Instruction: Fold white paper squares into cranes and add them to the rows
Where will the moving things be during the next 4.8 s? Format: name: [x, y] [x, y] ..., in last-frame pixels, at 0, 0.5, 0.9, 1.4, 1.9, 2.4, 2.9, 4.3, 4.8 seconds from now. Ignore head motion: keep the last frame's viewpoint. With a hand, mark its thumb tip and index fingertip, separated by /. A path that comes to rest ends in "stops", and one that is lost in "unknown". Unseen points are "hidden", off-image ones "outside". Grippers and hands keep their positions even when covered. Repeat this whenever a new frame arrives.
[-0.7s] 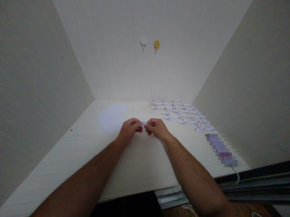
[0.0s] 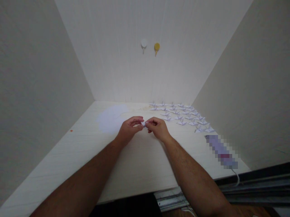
left hand: [144, 126]/[143, 122] [144, 125]/[142, 124] [146, 128]/[142, 125] [145, 125]/[141, 124] [143, 124]/[141, 123] [143, 123]/[141, 122] [143, 124]/[141, 125] [141, 129]/[139, 130] [138, 122]/[137, 126]
right hand: [145, 124]/[146, 125] [146, 124]/[149, 124] [146, 123]/[148, 124] [144, 125]/[145, 125] [146, 123]/[147, 123] [142, 126]/[145, 127] [146, 124]/[147, 126] [148, 127]/[149, 130] [149, 127]/[148, 129]

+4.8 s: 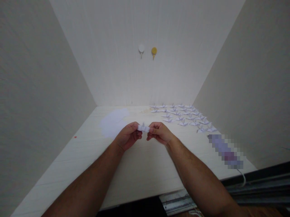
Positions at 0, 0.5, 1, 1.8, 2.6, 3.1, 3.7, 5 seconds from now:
left hand: [139, 126]/[139, 129] [143, 126]/[139, 131] [146, 128]/[142, 129] [142, 125]/[141, 127] [140, 126]/[141, 127] [141, 124]/[140, 122] [146, 126]/[142, 123] [145, 125]/[142, 122]
right hand: [150, 130]/[150, 131] [149, 130]/[149, 129] [147, 128]/[148, 130] [150, 127]/[151, 130] [153, 123]/[152, 125] [147, 126]/[147, 126] [146, 126]/[146, 127] [146, 125]/[145, 128]

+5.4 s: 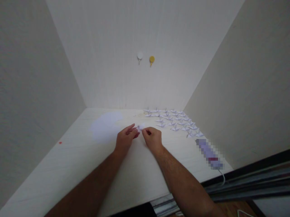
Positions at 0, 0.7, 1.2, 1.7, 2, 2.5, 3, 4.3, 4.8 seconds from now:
white paper crane: [140, 128] [148, 122] [149, 121] [148, 121] [148, 121] [137, 131] [137, 133] [137, 130] [148, 121]
left hand: [137, 129]/[135, 125] [135, 131]/[136, 131] [135, 132]/[136, 131] [135, 131]/[135, 131] [135, 131]/[135, 130] [135, 130]/[134, 128] [136, 133]/[136, 133] [137, 133]/[136, 132] [134, 130]/[134, 127]
right hand: [144, 129]/[143, 131] [151, 121]/[151, 123] [152, 121]/[153, 122] [152, 120]/[153, 122] [152, 120]/[152, 121] [139, 132]/[139, 134] [139, 133]/[139, 135] [139, 132]/[138, 134] [152, 120]/[151, 122]

